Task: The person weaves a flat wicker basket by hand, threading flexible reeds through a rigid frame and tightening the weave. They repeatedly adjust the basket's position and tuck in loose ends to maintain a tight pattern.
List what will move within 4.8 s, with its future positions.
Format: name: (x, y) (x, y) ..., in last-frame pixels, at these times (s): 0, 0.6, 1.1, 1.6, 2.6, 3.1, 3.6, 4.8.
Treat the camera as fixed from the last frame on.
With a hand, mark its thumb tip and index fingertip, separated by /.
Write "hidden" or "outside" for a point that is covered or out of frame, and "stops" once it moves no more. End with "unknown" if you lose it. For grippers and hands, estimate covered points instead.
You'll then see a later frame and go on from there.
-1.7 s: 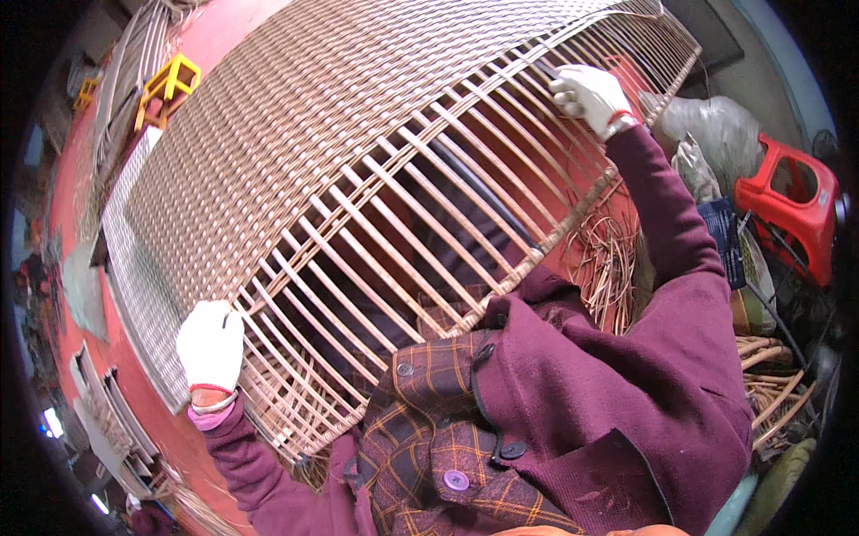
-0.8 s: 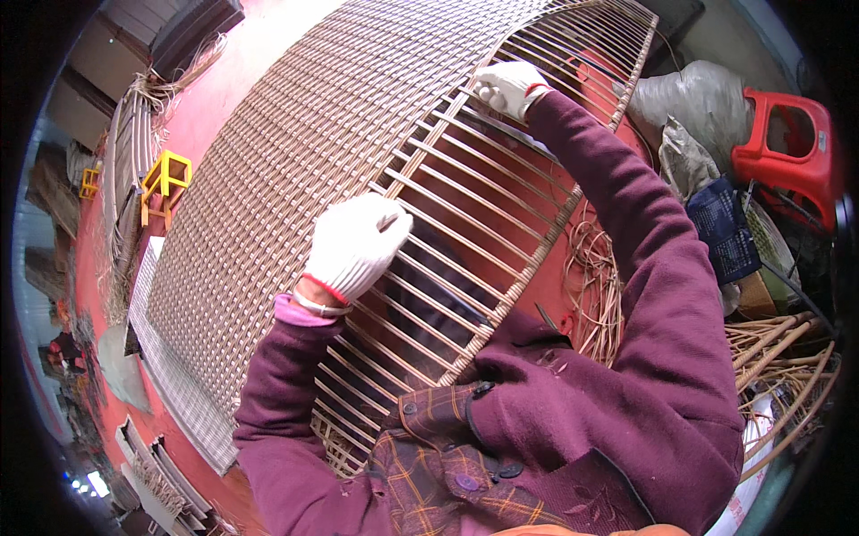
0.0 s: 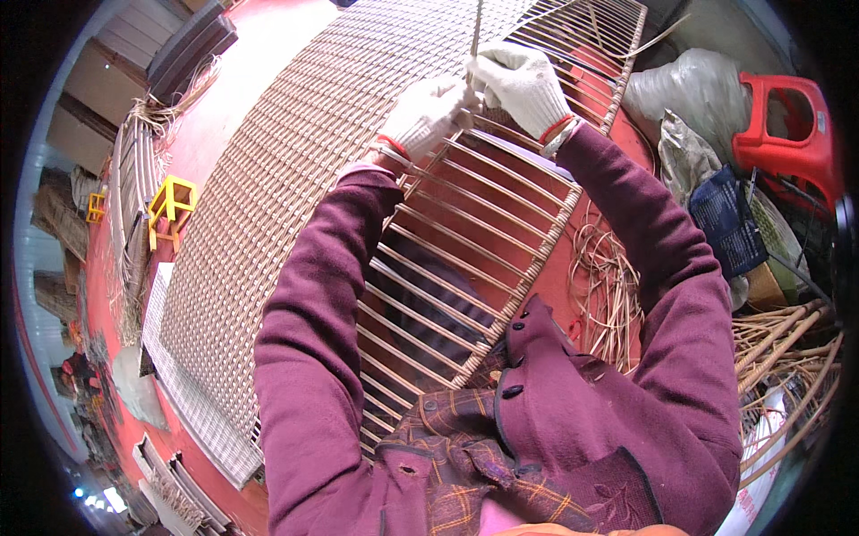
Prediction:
large flat wicker basket frame: (383, 188) (412, 155) (421, 146) (379, 198) (352, 249) (340, 266) (340, 268) (362, 236)
long flexible tan reed: (472, 87) (459, 95) (461, 120) (440, 171) (416, 193) (449, 222) (396, 248) (415, 225)
left hand: (466, 93)/(474, 104) (455, 109)/(458, 113) (446, 93)/(448, 107) (421, 72)/(410, 74) (335, 265)/(330, 257) (421, 304)/(406, 288) (342, 346)/(312, 330) (360, 325)/(353, 314)
right hand: (476, 60)/(473, 71) (452, 104)/(455, 104) (475, 112)/(483, 116) (500, 112)/(498, 107) (519, 88)/(513, 88) (529, 79)/(523, 77) (526, 74)/(523, 83) (461, 71)/(464, 80)

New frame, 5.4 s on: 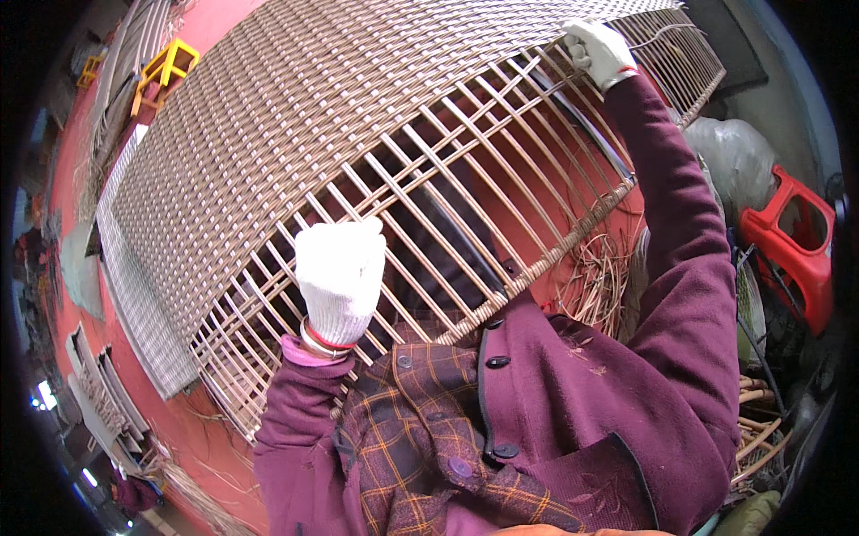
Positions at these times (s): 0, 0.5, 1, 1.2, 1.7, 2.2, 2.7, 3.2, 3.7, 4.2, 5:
large flat wicker basket frame: (383, 141) (374, 158) (345, 177) (339, 169) (255, 248) (242, 288) (226, 295) (225, 300) (227, 309) (230, 312) (229, 316)
long flexible tan reed: (443, 161) (434, 180) (470, 146) (400, 188) (298, 251) (266, 288) (253, 294) (255, 297) (258, 304) (274, 278) (278, 274)
left hand: (376, 245)/(377, 228) (381, 250)/(376, 224) (389, 201)/(361, 185) (280, 278)/(264, 277) (208, 340)/(198, 326) (199, 358)/(199, 349) (212, 354)/(213, 346) (210, 351)/(214, 340) (223, 357)/(228, 340) (226, 357)/(230, 343) (236, 353)/(237, 334)
right hand: (563, 27)/(560, 34) (566, 22)/(560, 17) (574, 12)/(568, 17) (587, 14)/(581, 18) (300, 169)/(291, 159) (210, 346)/(210, 340) (205, 355)/(201, 345) (200, 352)/(196, 344) (218, 367)/(207, 367) (324, 457)/(298, 455) (326, 463)/(309, 464)

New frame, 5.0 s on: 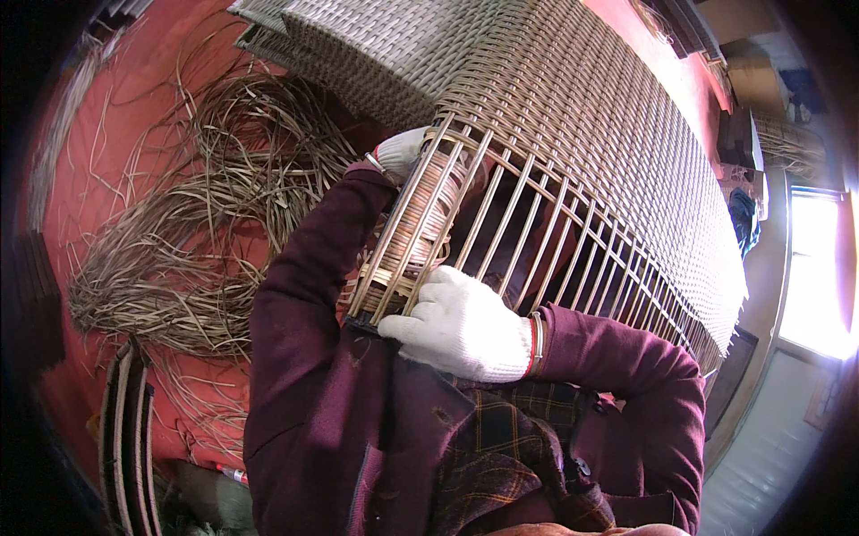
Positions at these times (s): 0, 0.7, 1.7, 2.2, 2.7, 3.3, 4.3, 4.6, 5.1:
large flat wicker basket frame: (580, 194) (579, 198) (594, 230) (560, 203) stops
long flexible tan reed: hidden hidden (563, 185) (570, 105) (619, 181) (606, 182) (556, 173) (544, 174) (507, 140)
left hand: (453, 159)/(475, 157) (449, 142)/(459, 146) (551, 183)/(567, 165) (381, 59)/(385, 63) (605, 197)/(607, 178) (496, 145)/(503, 133) (520, 156)/(525, 138) (484, 144)/(485, 133) (462, 128)/(488, 113)
right hand: (408, 351)/(391, 331) (403, 341)/(390, 328) (553, 212)/(529, 207) (722, 228)/(720, 232) (618, 192)/(600, 193) (631, 205)/(620, 211) (571, 196)/(563, 197) (556, 189)/(555, 196) (520, 158)/(508, 155)

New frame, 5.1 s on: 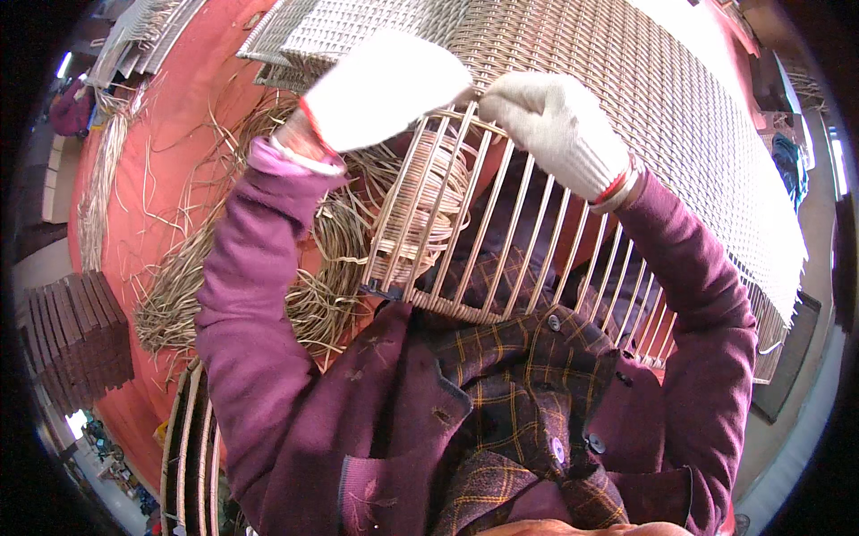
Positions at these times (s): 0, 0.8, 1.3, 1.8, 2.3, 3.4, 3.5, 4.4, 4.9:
long flexible tan reed: (481, 94) (452, 107) (454, 105) (458, 99) (490, 114) (551, 115) (562, 128) (583, 142) (559, 143)
left hand: (433, 95)/(457, 76) (417, 108)/(424, 104) (428, 106)/(428, 96) (427, 86)/(435, 72) (441, 114)/(453, 108) (519, 108)/(532, 100) (525, 120)/(535, 119) (550, 123)/(544, 115) (528, 143)/(520, 132)
right hand: (492, 105)/(489, 109) (462, 124)/(465, 131) (464, 120)/(459, 125) (474, 95)/(471, 91) (515, 146)/(502, 153) (572, 119)/(572, 129) (586, 132)/(581, 140) (602, 148)/(598, 152) (577, 172)/(560, 162)

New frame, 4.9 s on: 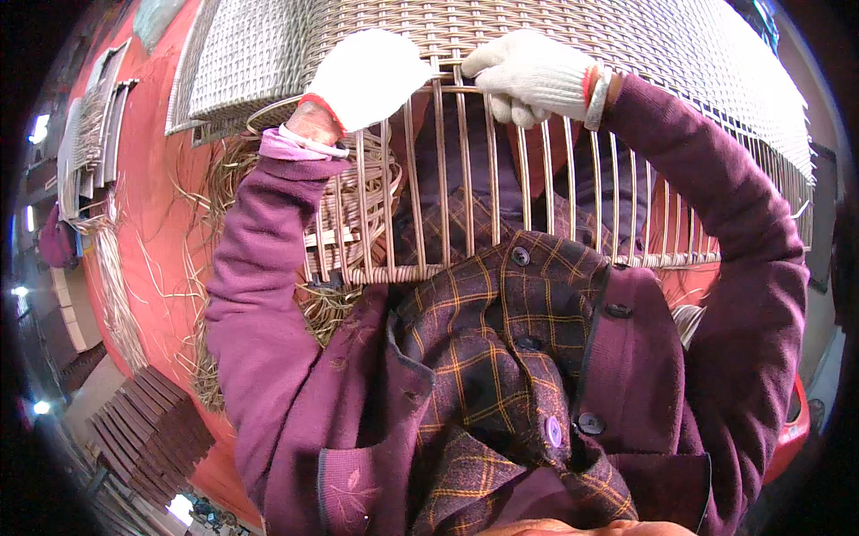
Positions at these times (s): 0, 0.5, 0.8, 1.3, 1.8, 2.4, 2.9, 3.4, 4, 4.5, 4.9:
long flexible tan reed: (451, 62) (490, 50) (534, 44) (505, 70) (581, 63) (576, 60) (592, 76) (593, 71) (667, 85) (642, 81) (702, 100)
left hand: (417, 78)/(409, 71) (447, 56)/(462, 38) (492, 58)/(493, 58) (480, 72)/(479, 65) (556, 69)/(548, 59) (543, 66)/(548, 56) (561, 80)/(557, 71) (581, 78)/(572, 68) (636, 85)/(634, 77) (632, 88)/(622, 82) (684, 95)/(679, 94)
right hand: (480, 81)/(464, 80) (514, 46)/(509, 53) (557, 59)/(543, 60) (515, 78)/(524, 88) (609, 73)/(598, 88) (593, 65)/(597, 72) (620, 106)/(600, 105) (598, 86)/(606, 95) (688, 106)/(671, 98) (641, 105)/(641, 111) (720, 112)/(710, 113)

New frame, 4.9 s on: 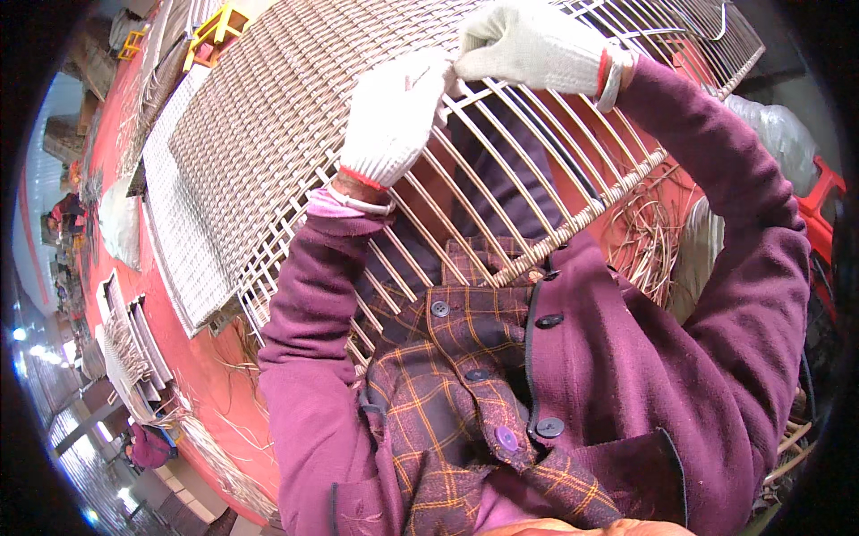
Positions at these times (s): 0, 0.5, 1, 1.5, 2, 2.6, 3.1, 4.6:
large flat wicker basket frame: (376, 127) (376, 127) (376, 127) (376, 127) (376, 127) (376, 127) (376, 127) (421, 99)
long flexible tan reed: (454, 70) (455, 85) (496, 50) (480, 57) (467, 65) (506, 50) (524, 23) (548, 36)
left hand: (435, 86)/(436, 87) (454, 91)/(440, 98) (447, 97)/(443, 86) (452, 77)/(441, 85) (460, 79)/(452, 83) (499, 68)/(487, 67) (497, 26)/(487, 21) (451, 88)/(456, 82)
right hand: (469, 63)/(476, 68) (464, 108)/(455, 110) (527, 34)/(537, 34) (510, 69)/(508, 74) (481, 80)/(489, 71) (529, 67)/(520, 76) (533, 42)/(542, 33) (575, 51)/(588, 57)

